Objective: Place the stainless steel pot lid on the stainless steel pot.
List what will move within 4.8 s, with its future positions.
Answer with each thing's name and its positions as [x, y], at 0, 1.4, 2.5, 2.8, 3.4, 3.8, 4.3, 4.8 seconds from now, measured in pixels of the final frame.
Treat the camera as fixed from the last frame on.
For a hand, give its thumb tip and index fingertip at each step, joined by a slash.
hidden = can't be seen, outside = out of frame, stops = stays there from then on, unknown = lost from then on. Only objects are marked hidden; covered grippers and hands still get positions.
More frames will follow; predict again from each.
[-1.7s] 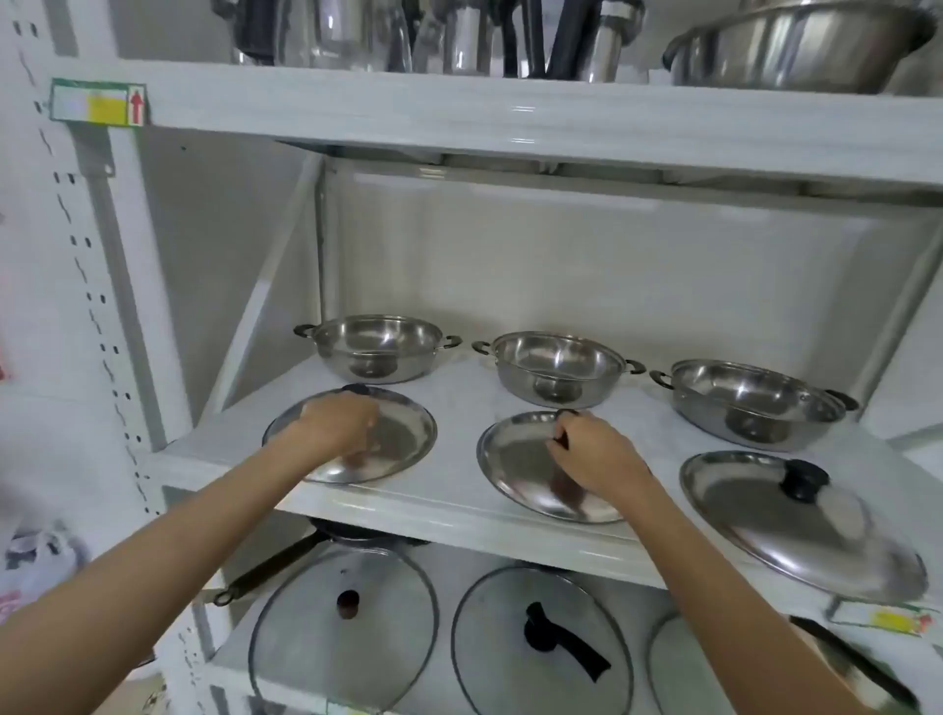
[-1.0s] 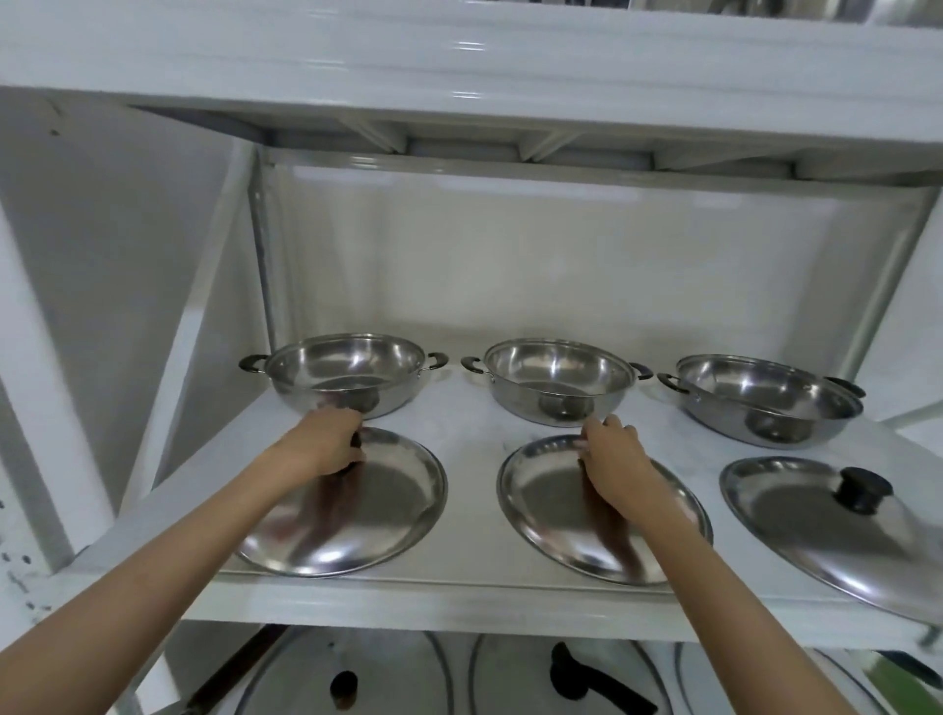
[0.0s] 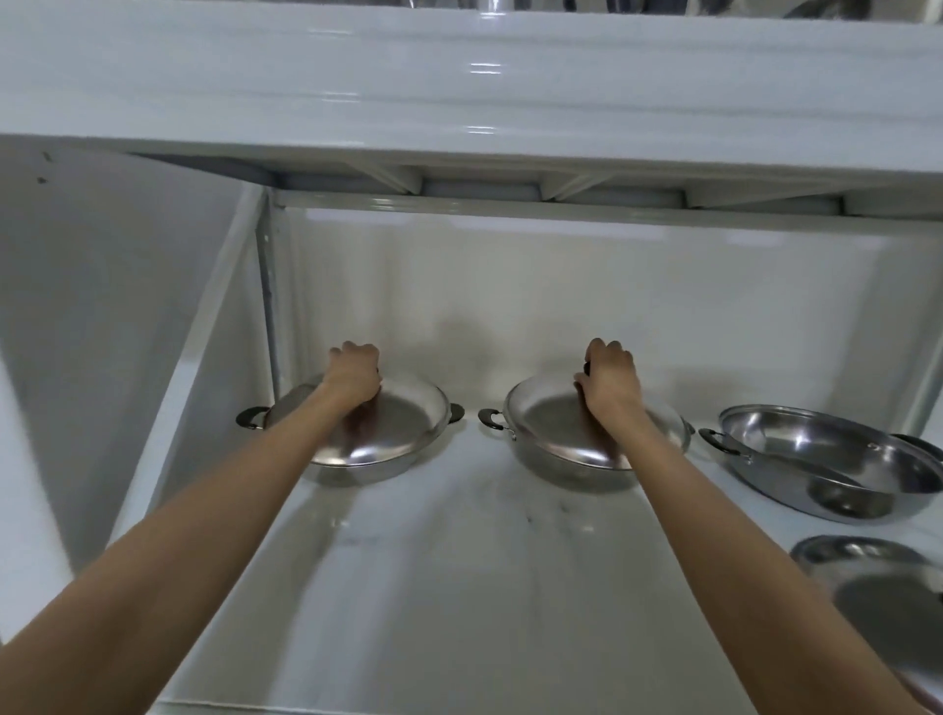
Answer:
stainless steel lid with black knob: [358, 416] [348, 416] [339, 400] stops
stainless steel lid with black knob: [888, 612] [888, 612] [888, 612] [888, 612] [888, 612] [888, 612] [915, 641] outside
left hand: [373, 372]/[365, 364] [363, 374]/[360, 378] [417, 399]/[412, 399] [509, 451]/[497, 438] [881, 661]/[824, 605] outside/[929, 592] outside outside
right hand: [585, 372]/[594, 359] [580, 378]/[589, 375] [592, 411]/[590, 404] [627, 473]/[623, 469] outside outside outside outside

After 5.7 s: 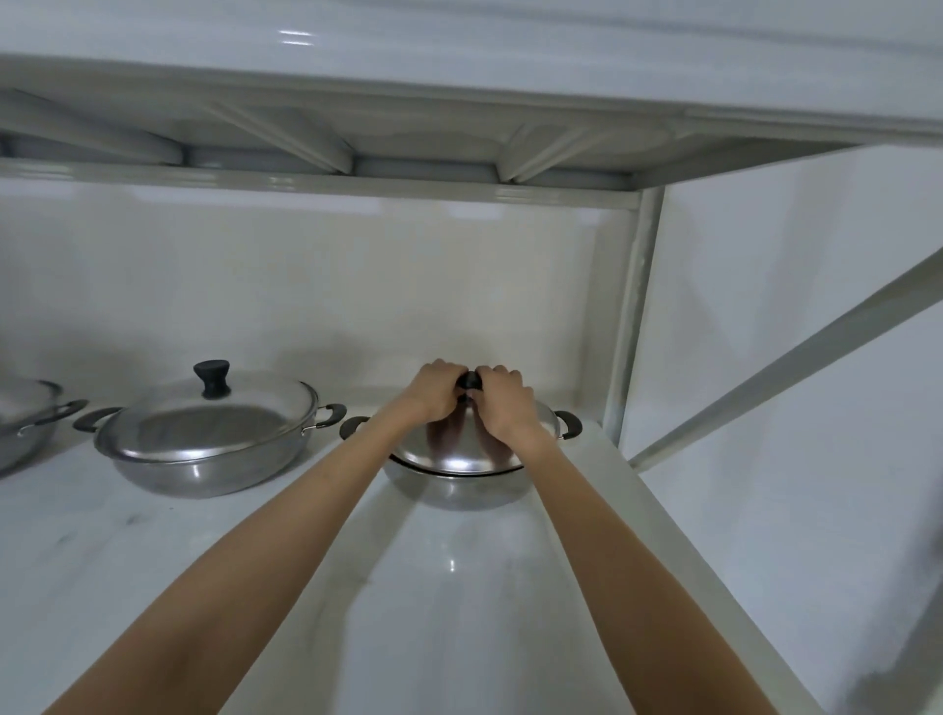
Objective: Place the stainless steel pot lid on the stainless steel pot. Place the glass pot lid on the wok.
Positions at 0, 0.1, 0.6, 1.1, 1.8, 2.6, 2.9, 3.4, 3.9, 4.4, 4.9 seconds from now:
left hand: [456, 386]/[458, 391] [454, 384]/[454, 390] [450, 391]/[458, 389] [452, 392]/[453, 377] [432, 453]/[422, 443] outside outside outside outside outside outside
right hand: [474, 386]/[481, 381] [470, 385]/[478, 383] [471, 389]/[477, 381] [466, 390]/[478, 384] [498, 456]/[494, 454] outside outside outside outside outside outside

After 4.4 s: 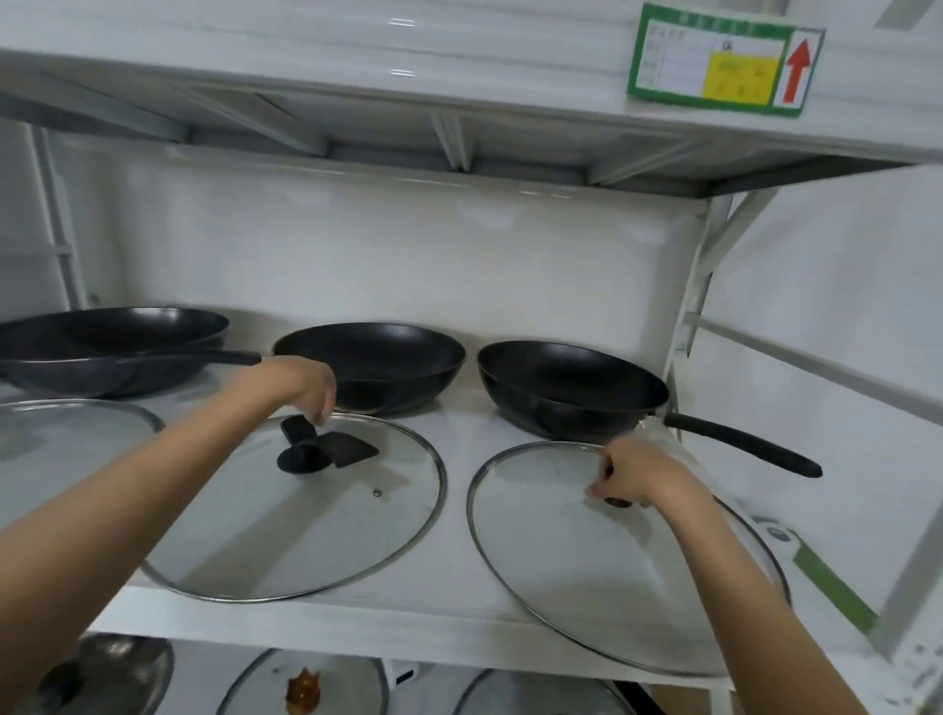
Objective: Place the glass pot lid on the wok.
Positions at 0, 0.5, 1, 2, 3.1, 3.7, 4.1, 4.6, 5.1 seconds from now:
glass lid with black stand handle: [295, 501] [295, 499] [306, 479] [363, 360] [367, 357] [358, 359] [368, 359] stops
glass lid with brown knob: [622, 550] [622, 551] [620, 545] [590, 393] [580, 381] stops
left hand: [323, 418]/[318, 415] [310, 424]/[302, 445] [332, 382]/[322, 394] [364, 290]/[366, 291] [366, 307]/[360, 311] [361, 307]/[359, 304] [367, 313]/[365, 315] [366, 308]/[365, 319] [370, 315]/[361, 323]
right hand: [585, 485]/[610, 492] [595, 481]/[614, 481] [605, 484]/[621, 491] [583, 333]/[594, 336] [567, 331]/[575, 331] [572, 341]/[575, 339] [570, 343]/[574, 339] [567, 339]/[573, 340] [570, 343]/[577, 327]

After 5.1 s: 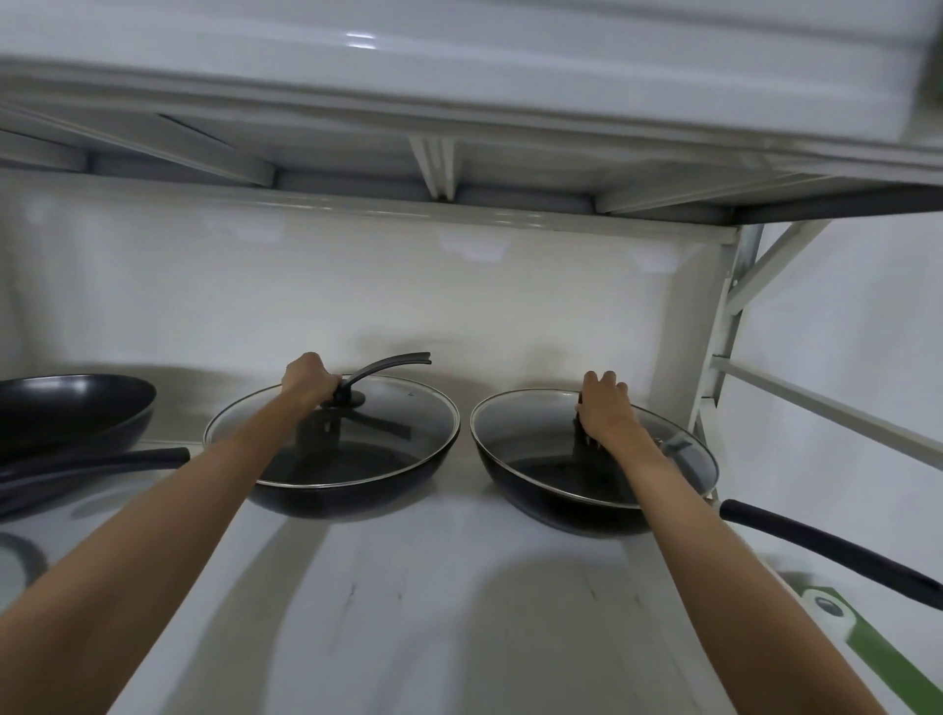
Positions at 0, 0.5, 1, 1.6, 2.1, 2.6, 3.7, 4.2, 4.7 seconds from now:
glass lid with brown knob: [594, 447] [593, 444] [529, 426] stops
left hand: [336, 380]/[325, 390] [355, 395]/[325, 391] [371, 445]/[378, 441] [176, 675]/[198, 602] outside outside outside outside outside
right hand: [586, 405]/[591, 383] [589, 406]/[585, 389] [568, 454]/[566, 458] [369, 637]/[375, 616] outside outside outside outside outside

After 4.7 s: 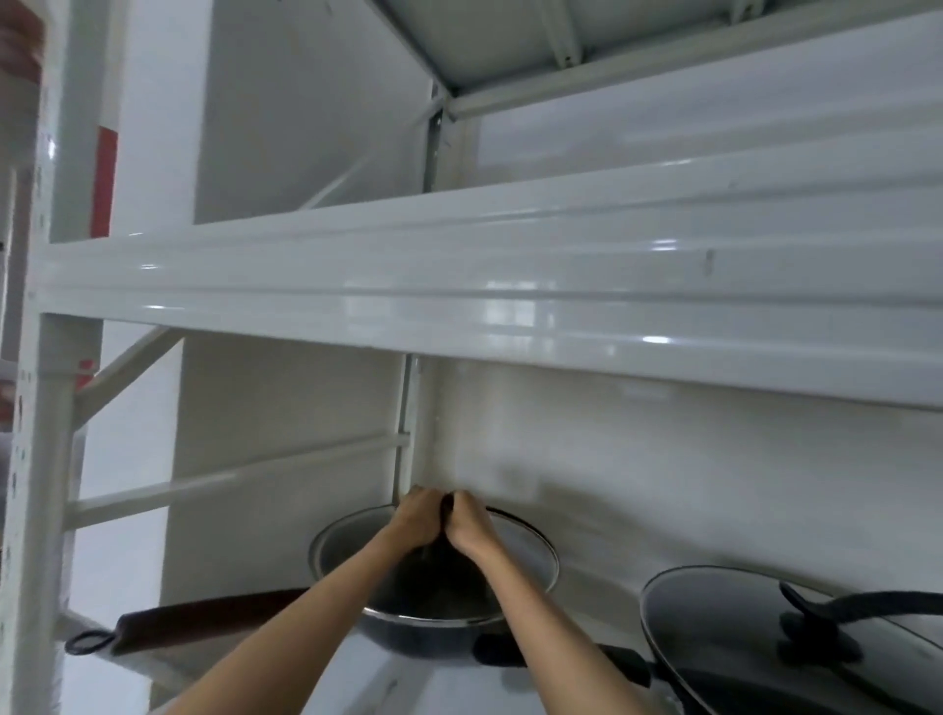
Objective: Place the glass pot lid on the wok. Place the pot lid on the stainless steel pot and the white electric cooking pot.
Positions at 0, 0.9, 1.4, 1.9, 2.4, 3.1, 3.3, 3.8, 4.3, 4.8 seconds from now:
left hand: [435, 507]/[436, 512] [437, 512]/[440, 503] [395, 584]/[388, 571] outside unknown
right hand: [443, 508]/[436, 523] [455, 506]/[464, 496] [436, 579]/[450, 559] outside unknown

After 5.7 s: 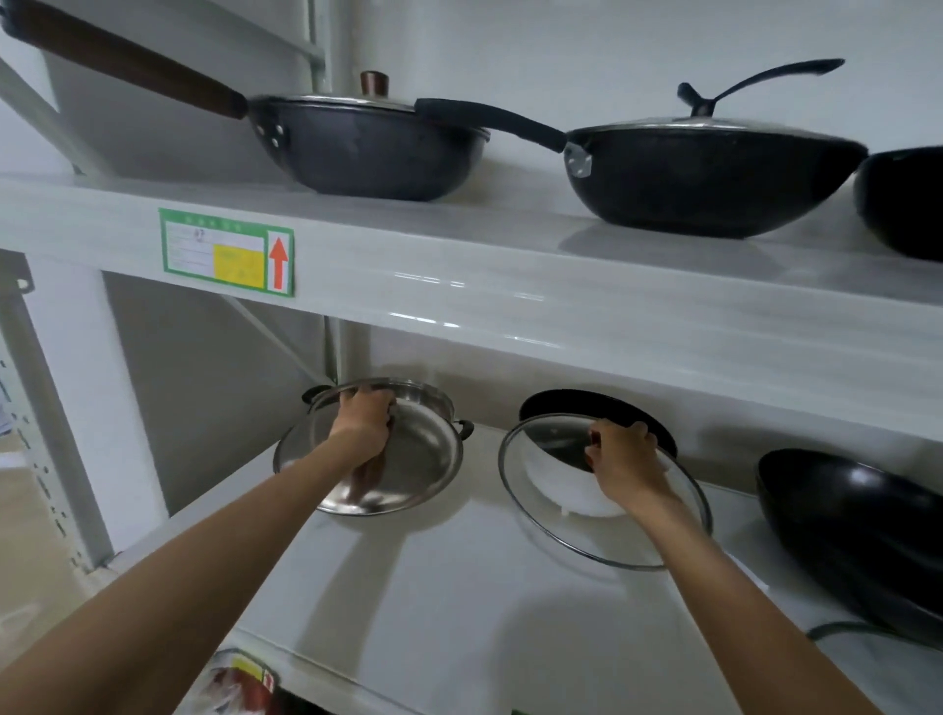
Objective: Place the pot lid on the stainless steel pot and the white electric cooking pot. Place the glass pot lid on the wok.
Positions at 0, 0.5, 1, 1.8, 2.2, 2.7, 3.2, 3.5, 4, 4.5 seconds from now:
small stainless steel lid with black knob: [368, 450] [384, 433] [377, 418] [380, 414] stops
glass lid with amber crown knob: [604, 489] [602, 460] [598, 435] stops
glass lid with black stand handle: [888, 666] [888, 666] [888, 666] [888, 666] [888, 666] [888, 666] [888, 666] [888, 666] [888, 666] outside
left hand: [381, 413]/[390, 406] [395, 401]/[402, 391] [390, 386]/[396, 377] [389, 385]/[393, 370] [405, 407]/[404, 391] [427, 468]/[424, 456] [499, 633]/[480, 592] outside/[683, 685] outside outside
right hand: [593, 439]/[597, 432] [594, 422]/[597, 415] [594, 402]/[597, 402] [595, 407]/[595, 400] [581, 414]/[589, 398] [563, 465]/[559, 467] [643, 612]/[629, 590] outside/[822, 695] outside outside

